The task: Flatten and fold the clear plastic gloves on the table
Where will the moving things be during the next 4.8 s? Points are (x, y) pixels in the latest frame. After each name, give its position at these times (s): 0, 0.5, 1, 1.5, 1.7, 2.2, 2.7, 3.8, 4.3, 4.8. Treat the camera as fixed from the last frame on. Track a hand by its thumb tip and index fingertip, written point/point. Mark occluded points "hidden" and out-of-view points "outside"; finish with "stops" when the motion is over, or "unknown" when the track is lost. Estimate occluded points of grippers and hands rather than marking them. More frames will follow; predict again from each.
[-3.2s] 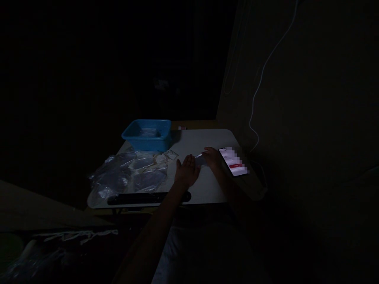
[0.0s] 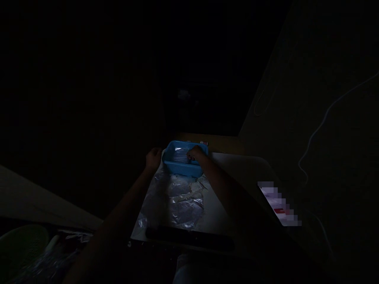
crinkled clear plastic glove: (186, 210) (186, 210) (189, 203) (201, 206) (211, 201) (233, 193) (240, 196) (230, 211) (234, 207) (231, 198)
left hand: (161, 149)/(163, 150) (158, 150)/(161, 149) (176, 185)/(180, 179) (198, 204)/(200, 194) (203, 197)/(204, 193) (217, 195)/(217, 183) (218, 197)/(218, 196) unknown
right hand: (187, 157)/(187, 155) (193, 144)/(189, 145) (199, 194)/(195, 192) (204, 200)/(202, 201) (218, 191)/(213, 191) (242, 187)/(240, 188) (249, 190)/(246, 187) (242, 237)/(236, 230) (244, 214)/(239, 217) (237, 203)/(231, 202)

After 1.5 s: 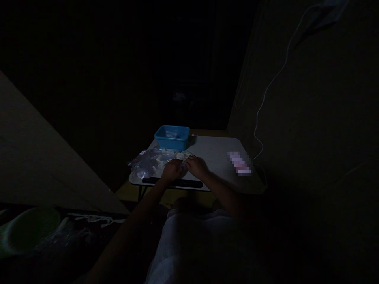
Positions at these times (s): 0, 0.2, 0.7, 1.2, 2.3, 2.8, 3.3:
crinkled clear plastic glove: (182, 166) (189, 161) (205, 155) (210, 158) (203, 169) (207, 167) (206, 163)
left hand: (182, 167)/(184, 163) (185, 163)/(187, 162) (196, 161)/(197, 154) (196, 162)/(197, 163) unknown
right hand: (185, 163)/(185, 166) (195, 156)/(192, 157) (212, 152)/(211, 153) (219, 156)/(217, 155) (212, 186)/(209, 184) (214, 171)/(212, 175) (212, 168)/(208, 168)

